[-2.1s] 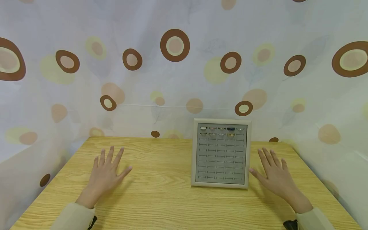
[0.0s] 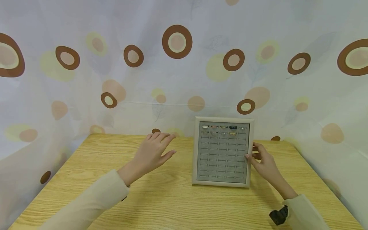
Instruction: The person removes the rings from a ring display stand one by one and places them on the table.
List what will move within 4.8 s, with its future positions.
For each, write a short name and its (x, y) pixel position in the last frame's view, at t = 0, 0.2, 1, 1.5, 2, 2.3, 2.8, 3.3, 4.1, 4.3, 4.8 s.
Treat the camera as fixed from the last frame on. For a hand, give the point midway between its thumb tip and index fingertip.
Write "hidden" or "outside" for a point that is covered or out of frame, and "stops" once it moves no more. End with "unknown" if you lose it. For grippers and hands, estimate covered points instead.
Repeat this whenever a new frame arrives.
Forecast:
thin metal ring: (205, 132) (205, 132) (205, 132) (205, 132) (206, 132) (206, 132) (206, 132) (206, 133) (198, 134) (193, 137) (179, 152)
left hand: (180, 142) (186, 142) (202, 136) (208, 132) (208, 132) (208, 132) (208, 132) (209, 132) (200, 135) (195, 137) (183, 151)

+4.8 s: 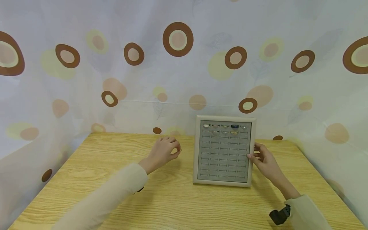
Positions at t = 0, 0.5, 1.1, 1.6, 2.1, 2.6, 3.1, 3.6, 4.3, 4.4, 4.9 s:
thin metal ring: (180, 151) (176, 162) (175, 166) stops
left hand: (184, 151) (181, 161) (180, 165) (180, 164) (185, 151) (195, 139) (203, 128) (209, 126) stops

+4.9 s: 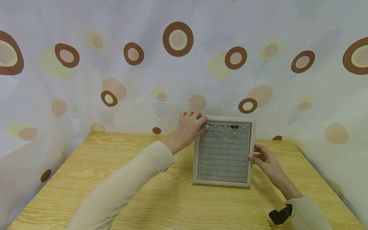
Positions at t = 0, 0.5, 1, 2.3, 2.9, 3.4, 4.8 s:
ring with white stone: (207, 126) (207, 126) (204, 126) (169, 155) (166, 163) stops
left hand: (210, 125) (210, 125) (207, 127) (175, 155) (173, 161) (172, 162) (188, 144)

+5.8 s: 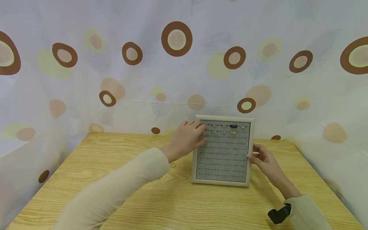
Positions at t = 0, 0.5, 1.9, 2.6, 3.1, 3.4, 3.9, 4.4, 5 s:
thin silver ring: (214, 132) (214, 132) (215, 132) (217, 132) (204, 134) (190, 140) (175, 157) (168, 169) (168, 171)
left hand: (210, 134) (217, 131) (220, 131) (219, 131) (206, 134) (194, 141) (179, 157) (174, 169) (173, 172)

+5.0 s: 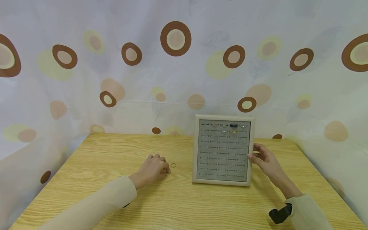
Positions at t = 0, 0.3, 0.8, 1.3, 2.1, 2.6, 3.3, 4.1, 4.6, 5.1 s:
ring with pink stone: (214, 125) (214, 125) (214, 125) (214, 125) (214, 125) (214, 125) (215, 125) (216, 125) (215, 124) (197, 130)
left hand: (173, 172) (173, 172) (179, 160) (191, 140) (210, 128) (216, 125) (218, 124) (218, 125) (216, 124) (199, 131)

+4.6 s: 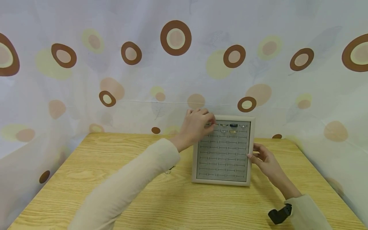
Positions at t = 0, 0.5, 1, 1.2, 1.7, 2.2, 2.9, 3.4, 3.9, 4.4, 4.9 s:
ring with pink stone: (215, 124) (197, 130) (175, 148) (168, 155) (160, 169) (160, 170) (160, 170) (160, 170) (160, 170) hidden hidden
left hand: (217, 124) (200, 131) (179, 148) (173, 155) (166, 167) (166, 170) (166, 167) (176, 156) (191, 144) (208, 137) (222, 133)

